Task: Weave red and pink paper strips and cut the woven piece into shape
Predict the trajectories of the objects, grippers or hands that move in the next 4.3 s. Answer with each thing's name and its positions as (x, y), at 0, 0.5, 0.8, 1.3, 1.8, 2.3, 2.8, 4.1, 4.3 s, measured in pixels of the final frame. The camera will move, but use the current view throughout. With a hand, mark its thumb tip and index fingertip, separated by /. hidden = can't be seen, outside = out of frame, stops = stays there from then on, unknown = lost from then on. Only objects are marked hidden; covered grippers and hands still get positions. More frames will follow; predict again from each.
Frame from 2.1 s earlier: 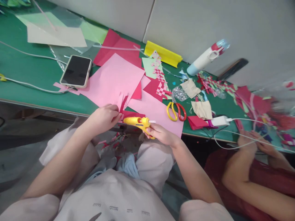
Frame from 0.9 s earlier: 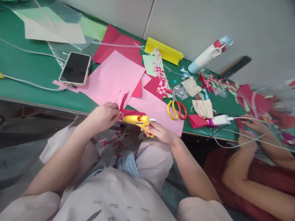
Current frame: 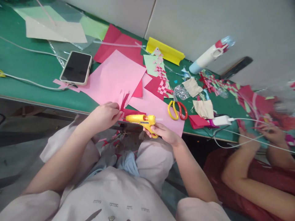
yellow hot glue gun: (144, 121) (154, 121) (155, 125) (150, 132) (149, 132) (149, 132) (148, 133) (142, 137) (143, 138)
right hand: (150, 126)/(144, 131) (163, 127)/(154, 133) (165, 130)/(155, 136) (159, 136)/(152, 140) (158, 136)/(150, 141) (158, 136)/(150, 140) (157, 137)/(150, 142) (144, 140)/(146, 143) (148, 142)/(146, 146)

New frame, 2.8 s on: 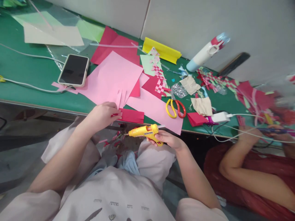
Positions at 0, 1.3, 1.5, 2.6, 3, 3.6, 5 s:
yellow hot glue gun: (146, 131) (141, 137) (141, 137) (146, 131) (123, 141) (118, 135) hidden
left hand: (121, 115)/(118, 116) (120, 113)/(117, 117) (120, 113)/(118, 117) (108, 114)/(119, 115) stops
right hand: (155, 135)/(148, 141) (143, 139)/(145, 142) (147, 141)/(145, 144) (155, 136)/(147, 139) (131, 145)/(127, 144) (127, 139)/(120, 138) unknown

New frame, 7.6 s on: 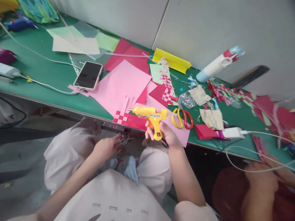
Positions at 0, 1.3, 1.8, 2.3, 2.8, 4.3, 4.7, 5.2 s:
yellow hot glue gun: (152, 116) (172, 126) (167, 123) (162, 118) (166, 115) (150, 108) (150, 106) (172, 107)
left hand: (116, 143)/(119, 138) (130, 116)/(129, 115) (129, 117)/(128, 116) (129, 117)/(129, 116) (129, 118)/(129, 116) (131, 118)/(131, 114) (131, 117)/(128, 115) (128, 112)/(124, 114)
right hand: (161, 122)/(146, 125) (180, 134)/(166, 135) (174, 130)/(161, 131) (169, 123)/(156, 126) (172, 120)/(158, 121) (156, 111)/(145, 117) (156, 110)/(144, 115) (177, 112)/(163, 115)

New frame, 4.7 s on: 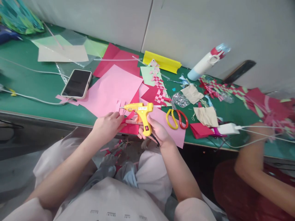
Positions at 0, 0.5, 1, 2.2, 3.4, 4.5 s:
yellow hot glue gun: (141, 111) (163, 111) (139, 126) (136, 125) stops
left hand: (124, 123)/(121, 121) (120, 118)/(116, 121) (116, 118)/(111, 122) stops
right hand: (147, 114)/(136, 121) (168, 115)/(154, 119) (144, 130)/(136, 135) (140, 129)/(137, 137) stops

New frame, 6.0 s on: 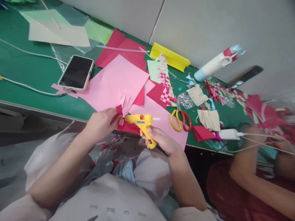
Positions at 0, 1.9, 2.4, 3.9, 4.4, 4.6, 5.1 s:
yellow hot glue gun: (142, 123) hidden (162, 114) stops
left hand: (118, 116)/(115, 119) (117, 122)/(121, 124) (117, 123)/(121, 124) (115, 137)/(126, 128) (111, 138)/(122, 131) (99, 137)/(106, 134) (110, 131)/(110, 130)

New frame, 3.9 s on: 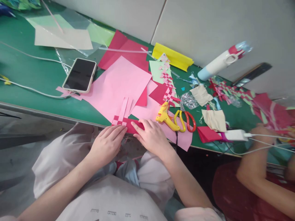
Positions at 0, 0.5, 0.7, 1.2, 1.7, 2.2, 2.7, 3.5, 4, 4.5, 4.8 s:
yellow hot glue gun: (166, 116) (166, 116) (166, 116) (166, 116) (166, 116) (166, 116) (166, 116) (165, 114) (163, 109) (163, 111) (165, 112)
red and pink woven paper piece: (126, 122) (125, 122) (125, 123) (125, 123) (126, 124) (121, 118) (118, 114) (117, 116) (120, 117) (121, 117) (117, 115)
left hand: (118, 139)/(129, 130) (114, 140)/(125, 133) (102, 138)/(110, 136) (114, 133)/(113, 131) (117, 127)/(113, 132) (110, 117)/(101, 118) (107, 107)/(96, 107) (96, 104)/(95, 107) (120, 106)/(116, 105) (119, 106)/(116, 107) (98, 110)/(97, 109)
right hand: (135, 135)/(132, 123) (130, 130)/(127, 120) (131, 130)/(127, 120) (131, 130)/(127, 120) (135, 127)/(132, 115) (145, 125)/(139, 115) (155, 121)/(150, 119) (167, 122)/(170, 116) (167, 118)/(163, 112) (167, 121)/(161, 119) (169, 121)/(164, 123)

